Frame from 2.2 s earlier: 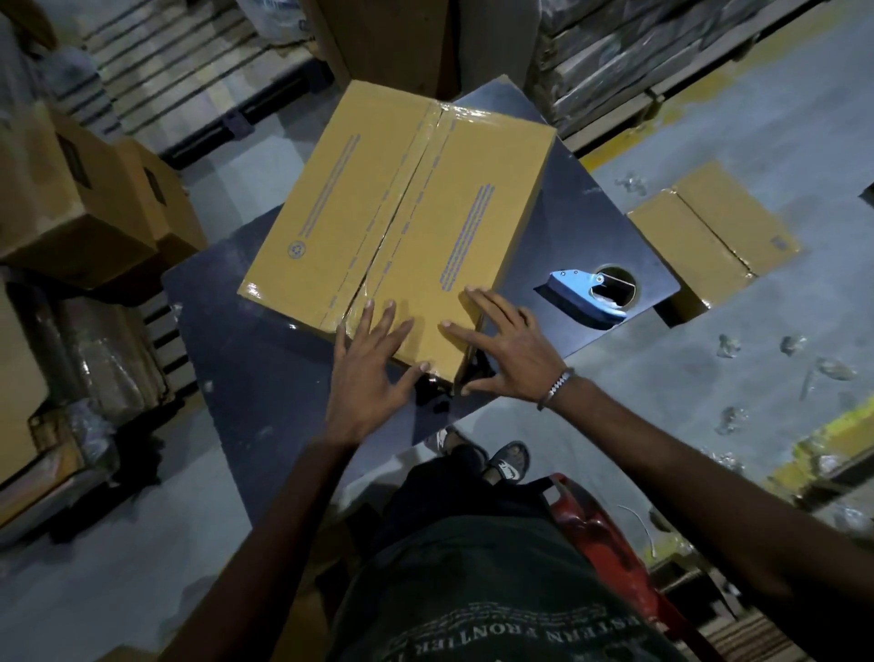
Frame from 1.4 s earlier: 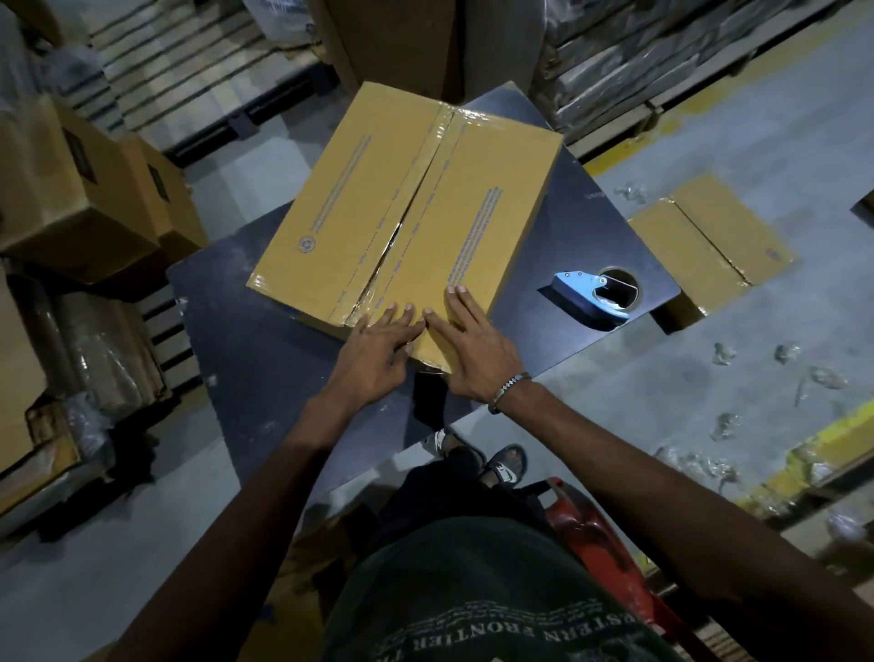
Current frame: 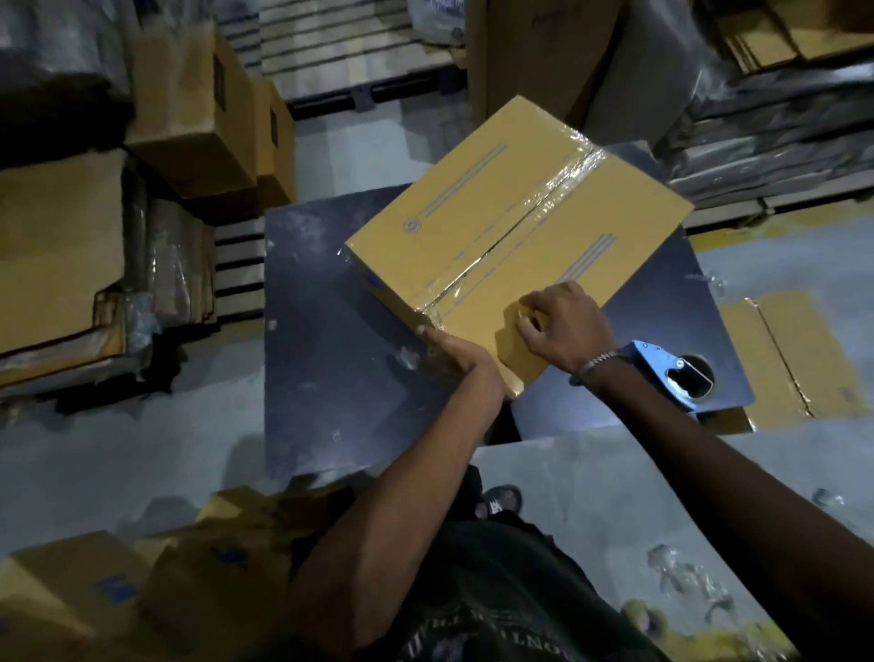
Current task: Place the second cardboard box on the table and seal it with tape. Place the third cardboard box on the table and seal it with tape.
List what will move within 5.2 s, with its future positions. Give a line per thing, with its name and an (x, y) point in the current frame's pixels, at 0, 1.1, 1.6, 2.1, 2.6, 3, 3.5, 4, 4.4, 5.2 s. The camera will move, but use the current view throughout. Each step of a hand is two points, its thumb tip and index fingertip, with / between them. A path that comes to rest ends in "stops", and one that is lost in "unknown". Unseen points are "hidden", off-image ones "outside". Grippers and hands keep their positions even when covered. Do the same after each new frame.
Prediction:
cardboard box with printed text lines: (516, 243) (517, 256) (521, 254) (520, 256) (505, 259) (510, 254) (647, 193) outside outside (796, 343)
left hand: (449, 339)/(418, 335) (383, 247)/(357, 289) (355, 218)/(370, 237) (385, 289)/(404, 309) (422, 290)/(411, 312) (428, 275)/(430, 307) (602, 174)/(559, 193) outside/(871, 134) outside/(871, 220) (783, 309)/(782, 275)
right hand: (525, 318)/(526, 303) (491, 297)/(504, 261) (491, 297)/(504, 261) (492, 289)/(505, 258) (610, 183)/(650, 164) (616, 173)/(657, 170) (843, 144)/outside outside outside (838, 383)/(852, 412)

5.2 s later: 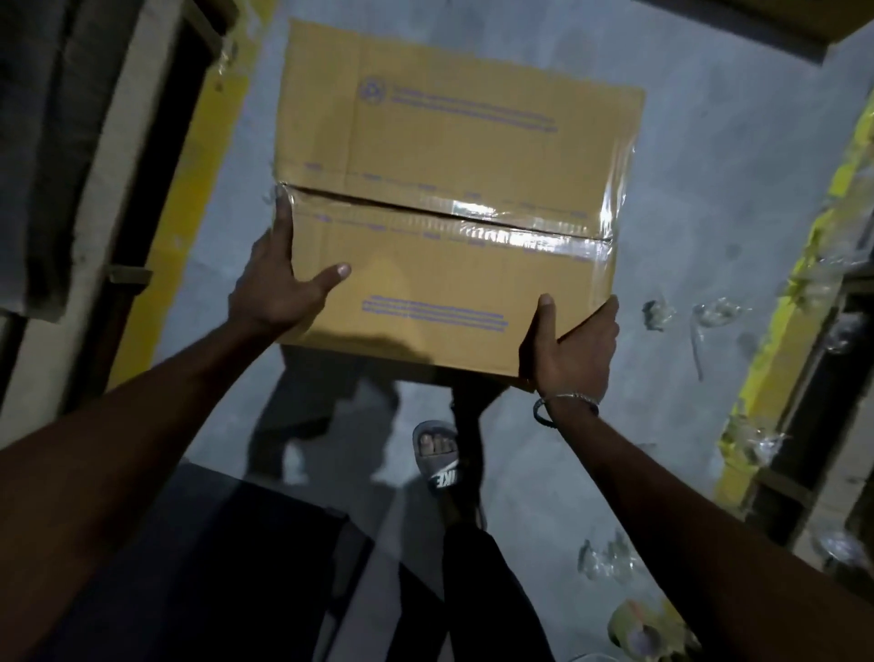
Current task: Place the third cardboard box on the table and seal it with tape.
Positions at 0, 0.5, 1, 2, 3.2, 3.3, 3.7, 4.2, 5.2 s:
cardboard box with printed text lines: (451, 218) (461, 237) stops
left hand: (354, 260)/(281, 182) (280, 452)/(252, 376) unknown
right hand: (550, 297)/(605, 300) (518, 351)/(563, 281) unknown

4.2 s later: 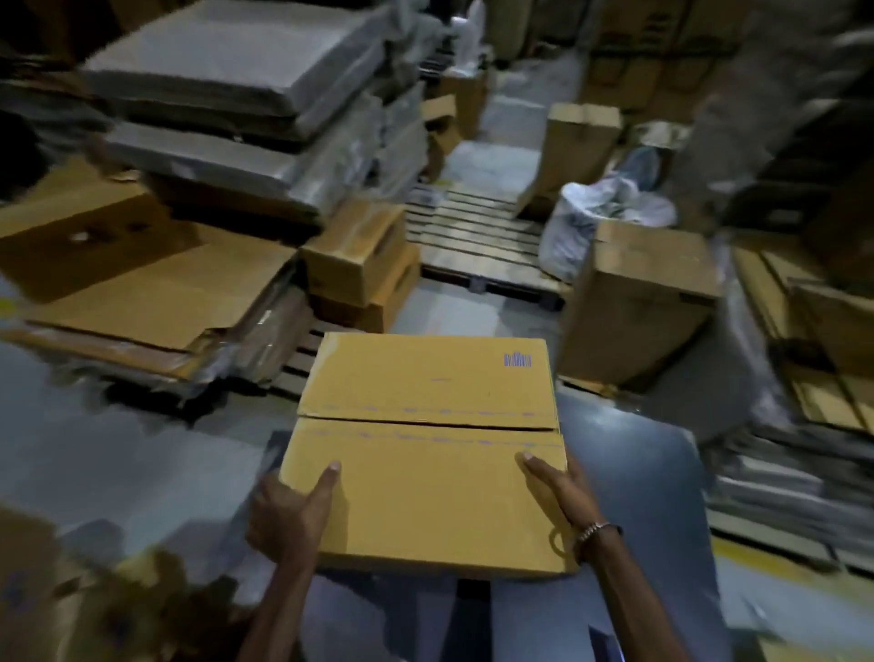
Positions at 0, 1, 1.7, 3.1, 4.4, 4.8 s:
cardboard box with blue barcode: (427, 448) (519, 491) (508, 498) (431, 460) (446, 445) (457, 456)
blue tape dispenser: hidden outside outside (374, 421) (389, 415) (397, 421)
left hand: (337, 464)/(289, 485) (561, 583)/(543, 525) (572, 576)/(547, 528) (359, 421)/(364, 420) (367, 429)/(364, 433) (371, 430)/(358, 440)
right hand: (523, 461)/(532, 446) outside outside (388, 417)/(423, 435) (396, 411)/(436, 423) (400, 418)/(437, 434)

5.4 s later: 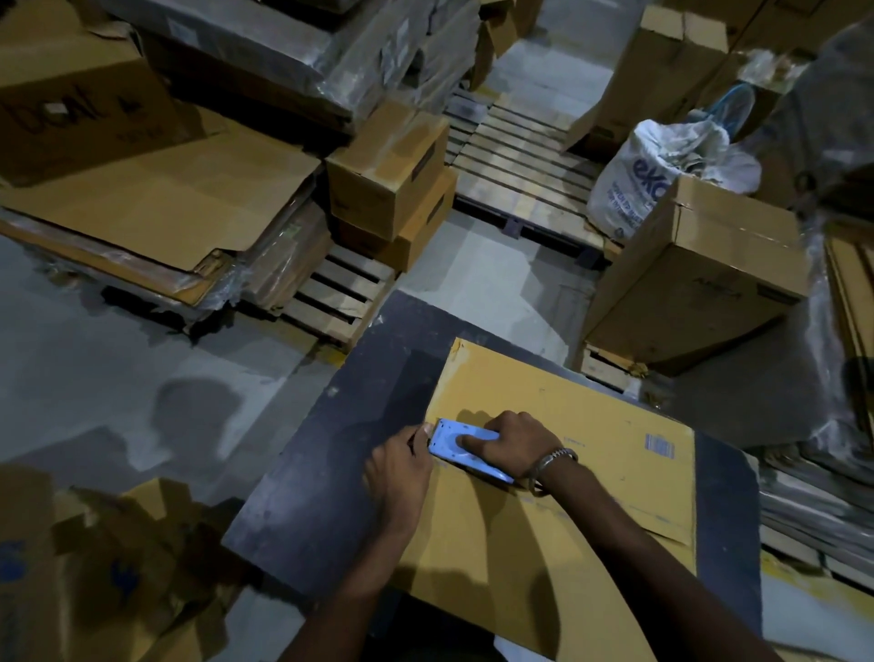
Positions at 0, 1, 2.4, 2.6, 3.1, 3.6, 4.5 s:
cardboard box with blue barcode: (549, 502) (553, 506) (514, 495) (516, 495) (518, 493) (519, 498) (524, 495)
blue tape dispenser: (471, 452) (498, 463) (518, 466) (529, 476) (604, 536) (623, 544) (621, 550)
left hand: (421, 425)/(420, 431) (419, 425)/(418, 428) (465, 443)/(461, 404) (463, 442)/(461, 402) (469, 446)/(462, 406) (463, 423)/(450, 390) (429, 387)/(418, 389)
right hand: (461, 434)/(502, 457) (486, 446)/(531, 467) (511, 450)/(552, 474) (523, 459)/(559, 483) (595, 512)/(635, 544) (615, 522)/(661, 557) (610, 527)/(658, 558)

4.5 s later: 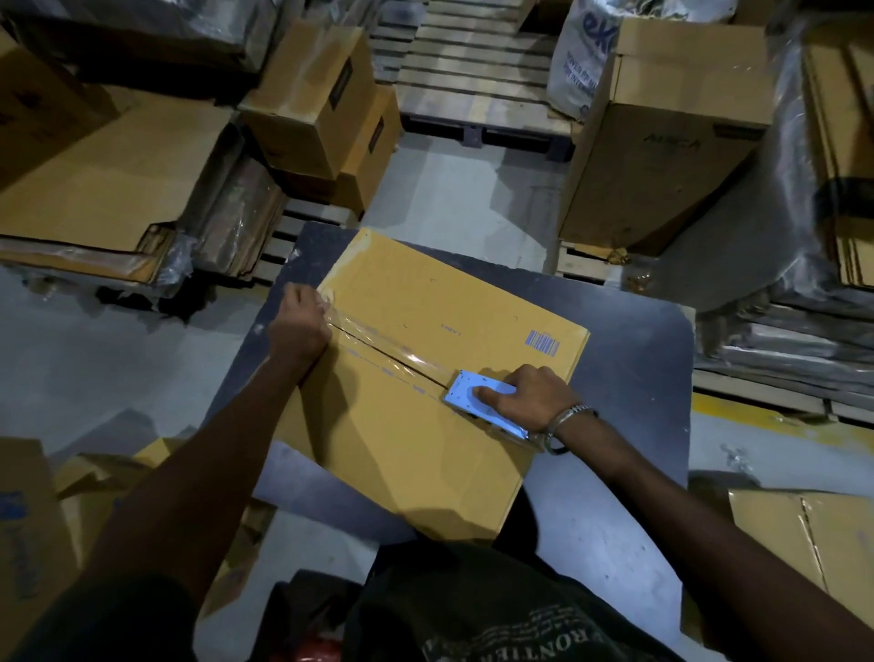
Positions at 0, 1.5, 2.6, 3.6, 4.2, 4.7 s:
blue tape dispenser: (488, 405) (602, 473) (583, 470) (598, 484) (593, 494) (593, 494)
left hand: (308, 298)/(304, 304) (325, 311)/(315, 301) (327, 316)/(312, 288) (319, 322)/(315, 307) (330, 313)/(311, 312) (437, 372)/(438, 332)
right hand: (479, 388)/(520, 406) (601, 460)/(624, 490) (576, 450)/(593, 482) (581, 482)/(593, 499) (555, 406)/(549, 410) (576, 407)/(550, 424)

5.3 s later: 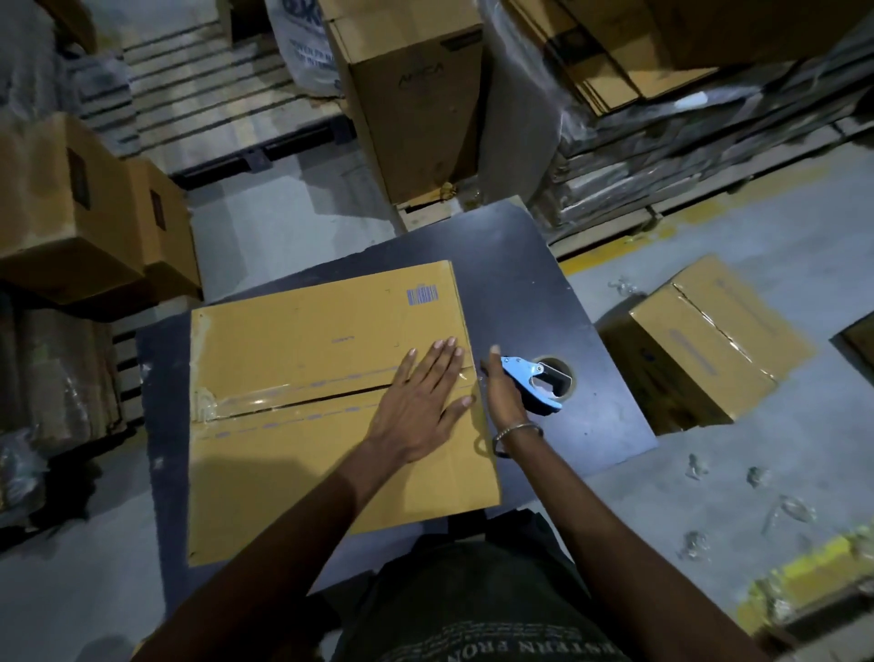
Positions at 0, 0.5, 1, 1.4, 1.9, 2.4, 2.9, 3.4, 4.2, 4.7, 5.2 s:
cardboard box with blue barcode: (339, 405) (342, 406) (359, 402) (356, 382) (348, 423) (332, 463) (324, 456) (333, 452) stops
blue tape dispenser: (538, 382) (538, 382) (538, 382) (538, 382) (538, 382) (522, 377) (528, 367) (389, 339) (405, 341) (400, 304) (386, 304)
left hand: (465, 397)/(454, 350) (289, 388)/(239, 374) (191, 388)/(197, 419) (174, 395)/(197, 400) (196, 396)/(172, 388) (415, 354)/(401, 327) (422, 351)/(405, 319) (314, 305)/(365, 308) (366, 298)/(369, 298) (343, 231)/(350, 248) (339, 251)/(333, 274)
right hand: (490, 344)/(472, 357) (457, 354)/(467, 357) (429, 354)/(471, 331) (412, 329)/(449, 308) (390, 341)/(420, 307) (521, 374)/(536, 379) (521, 381)/(533, 377) (396, 347)/(425, 354) (398, 345)/(398, 354) (387, 299)/(396, 315) (367, 290)/(387, 307)

